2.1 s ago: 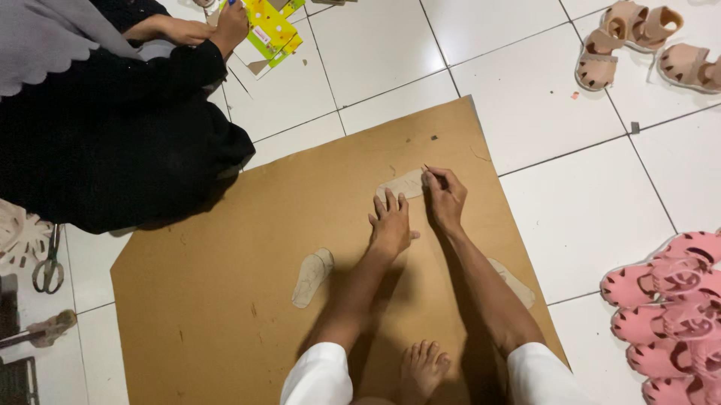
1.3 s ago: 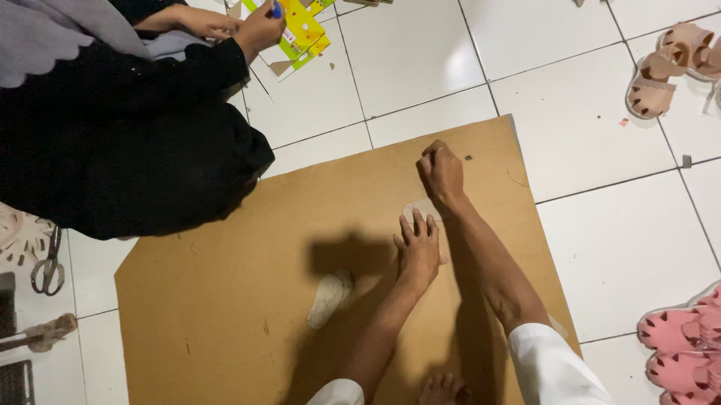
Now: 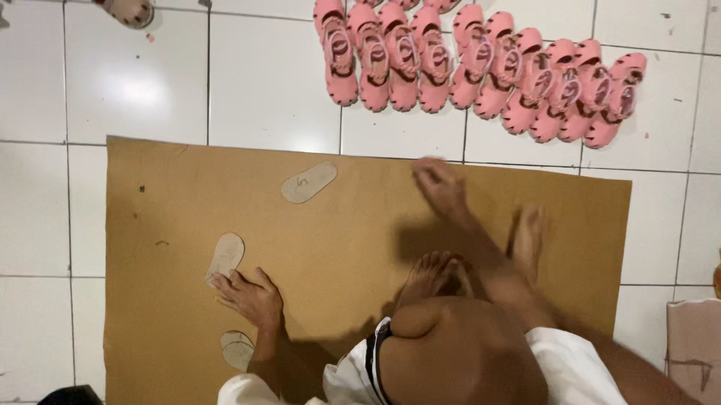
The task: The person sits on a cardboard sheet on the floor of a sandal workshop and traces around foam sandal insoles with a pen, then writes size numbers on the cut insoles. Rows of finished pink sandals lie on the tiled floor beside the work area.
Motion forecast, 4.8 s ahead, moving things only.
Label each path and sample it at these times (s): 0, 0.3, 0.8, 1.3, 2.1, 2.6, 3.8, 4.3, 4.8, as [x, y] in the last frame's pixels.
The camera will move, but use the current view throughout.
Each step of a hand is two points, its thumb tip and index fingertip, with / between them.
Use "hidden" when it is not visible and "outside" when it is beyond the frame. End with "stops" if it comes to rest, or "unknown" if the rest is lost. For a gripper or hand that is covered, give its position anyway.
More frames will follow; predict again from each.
beige insole template: [225, 259] [220, 258] [255, 272] [250, 273] [350, 235] stops
thin dark pen: [444, 173] [584, 139] [516, 148] [509, 89] [406, 183] [435, 175] [477, 169] [489, 189] [512, 191]
left hand: [260, 269]/[233, 271] [254, 271]/[229, 271] [288, 285]/[263, 286] [278, 279]/[255, 282] [394, 249]/[361, 241] [394, 252]/[358, 243] stops
right hand: [419, 170]/[419, 166] [553, 130]/[561, 129] [495, 148]/[495, 144] [483, 104]/[486, 91] [399, 190]/[398, 186] [424, 186]/[425, 185] [460, 181]/[464, 179] [479, 194]/[477, 191] [498, 199]/[498, 196]

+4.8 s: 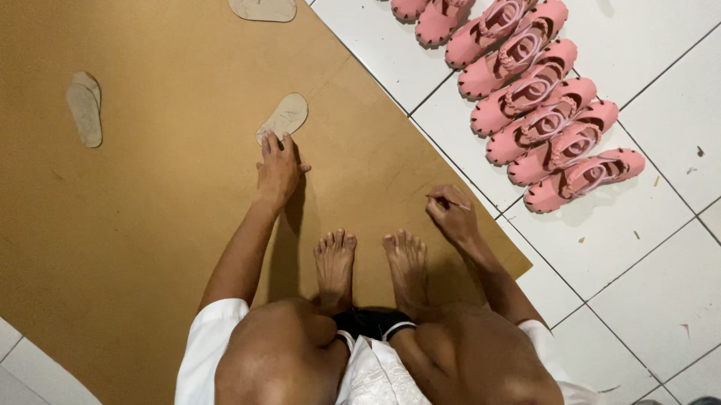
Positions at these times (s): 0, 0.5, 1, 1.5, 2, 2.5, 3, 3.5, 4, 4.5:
beige insole template: [283, 119] [284, 121] [283, 123] [281, 124] [279, 125] [389, 184] [212, 83] [193, 41] outside outside
thin dark pen: [448, 201] [476, 222] [496, 239] [500, 266] [508, 281] [435, 194] [290, 118] outside outside [185, 2]
left hand: [310, 169]/[284, 134] [309, 169]/[284, 135] [309, 175]/[283, 140] [305, 173]/[281, 138] [303, 172]/[278, 138] [377, 211]/[379, 187] [242, 115]/[215, 86] [226, 79]/[198, 49] [192, 20]/outside [198, 24]/outside
right hand: [432, 199]/[434, 196] [455, 216]/[459, 213] [476, 232]/[480, 230] [478, 254]/[483, 253] [490, 270]/[496, 269] [416, 187]/[414, 178] [288, 116]/[259, 96] [226, 0]/outside [181, 1]/outside outside

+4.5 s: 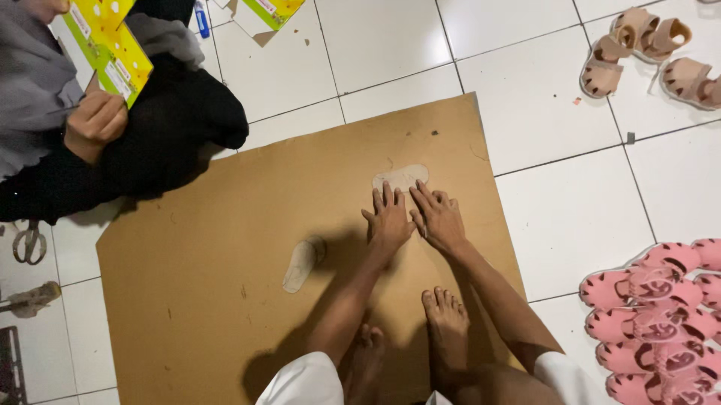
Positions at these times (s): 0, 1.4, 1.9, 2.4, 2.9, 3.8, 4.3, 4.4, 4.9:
thin dark pen: [424, 223] hidden hidden hidden hidden hidden [436, 184] [425, 161] [397, 157]
left hand: [414, 225]/[398, 190] [414, 229]/[396, 189] [414, 228]/[396, 188] [414, 221]/[405, 183] [413, 220]/[407, 183] [411, 217]/[406, 184] [416, 227]/[412, 178] [415, 228]/[412, 182] [419, 233]/[405, 199]
right hand: [413, 212]/[414, 187] [412, 215]/[413, 188] [412, 214]/[413, 187] [412, 214]/[412, 186] [413, 215]/[413, 187] [413, 215]/[413, 188] [429, 174]/[426, 159] [414, 164]/[413, 157] [388, 165]/[390, 164]

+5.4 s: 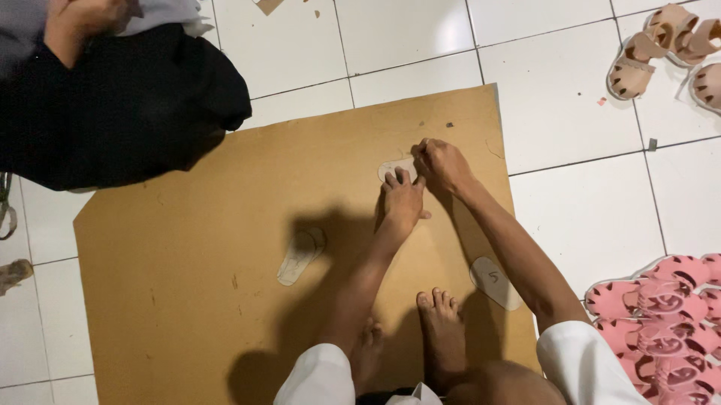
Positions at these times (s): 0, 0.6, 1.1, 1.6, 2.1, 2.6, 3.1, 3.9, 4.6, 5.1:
beige insole template: [406, 170] [414, 168] [414, 167] [406, 171] [406, 171] [413, 167] [413, 169] [389, 205] [448, 230] [412, 204]
thin dark pen: [421, 149] [439, 180] [446, 181] [417, 171] [415, 171] [389, 172] [386, 160] [515, 191] [497, 221] [466, 197]
left hand: [426, 215]/[418, 175] [412, 172]/[419, 173] [416, 174]/[416, 175] [437, 198]/[430, 185] [441, 202]/[432, 189] [438, 205]/[430, 193] [438, 206]/[430, 193] [413, 206]/[415, 194] [422, 248]/[428, 218] [420, 240]/[404, 207]
right hand: [418, 157]/[422, 155] [436, 179]/[436, 174] [434, 179]/[435, 175] [414, 179]/[411, 172] [413, 183]/[410, 178] [389, 179]/[388, 176] [386, 168]/[386, 161] [502, 176]/[500, 168] [483, 225]/[493, 214] [438, 206]/[459, 195]

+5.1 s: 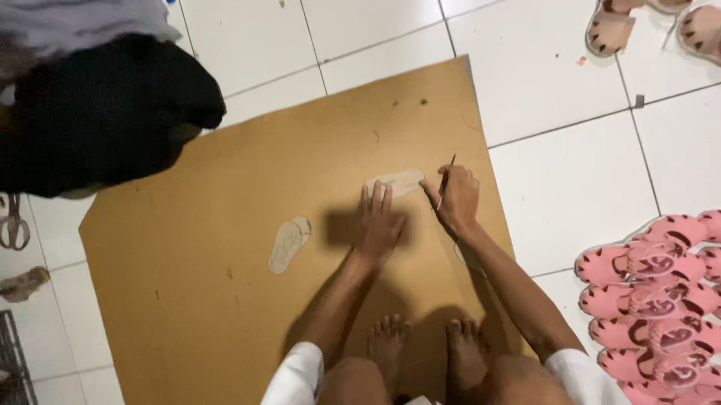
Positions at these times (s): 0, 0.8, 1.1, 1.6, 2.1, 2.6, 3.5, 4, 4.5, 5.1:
thin dark pen: [448, 172] [454, 177] [467, 148] [447, 169] [448, 168] [448, 169] [447, 169] [446, 169] [445, 150] [397, 156]
left hand: [407, 220]/[387, 188] [410, 213]/[388, 179] [412, 212]/[390, 178] [410, 214]/[394, 180] [410, 214]/[393, 179] [409, 214]/[393, 179] [410, 214]/[397, 177] [412, 213]/[405, 175] [414, 213]/[407, 175] [417, 215]/[405, 200]
right hand: [421, 184]/[441, 171] [454, 200]/[457, 189] [441, 163]/[452, 158] [415, 178]/[437, 169] [413, 178]/[437, 168] [415, 178]/[437, 168] [415, 177]/[437, 168] [447, 166]/[442, 157] [436, 149]/[436, 141] [392, 159]/[389, 156]

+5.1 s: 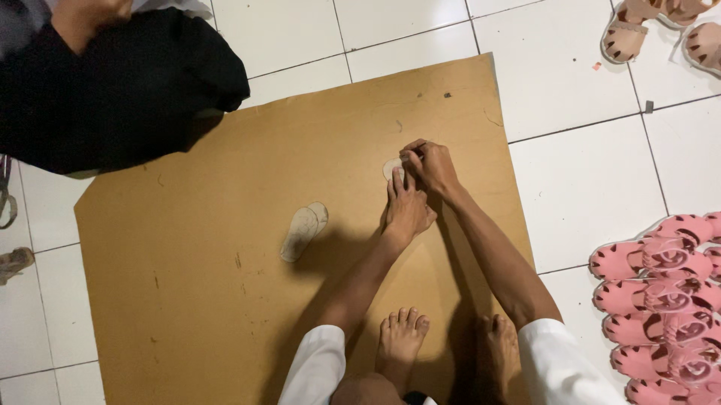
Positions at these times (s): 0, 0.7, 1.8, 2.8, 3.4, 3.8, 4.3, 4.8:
beige insole template: [407, 169] [415, 166] [417, 167] [417, 166] [418, 166] [414, 179] [431, 218] [421, 201]
thin dark pen: [415, 150] [451, 155] [465, 153] [401, 171] [390, 159] [466, 147] [518, 214] [469, 205]
left hand: [429, 211]/[417, 197] [423, 200]/[425, 170] [440, 184]/[424, 166] [440, 202]/[435, 178] [436, 198]/[430, 179] [434, 195]/[423, 180] [414, 217]/[409, 214] [411, 232]/[406, 208]
right hand: [410, 152]/[406, 150] [448, 157]/[450, 154] [452, 155]/[455, 152] [398, 177]/[400, 175] [394, 160]/[399, 156] [457, 146]/[460, 142] [516, 207]/[509, 202] [447, 209]/[462, 200]

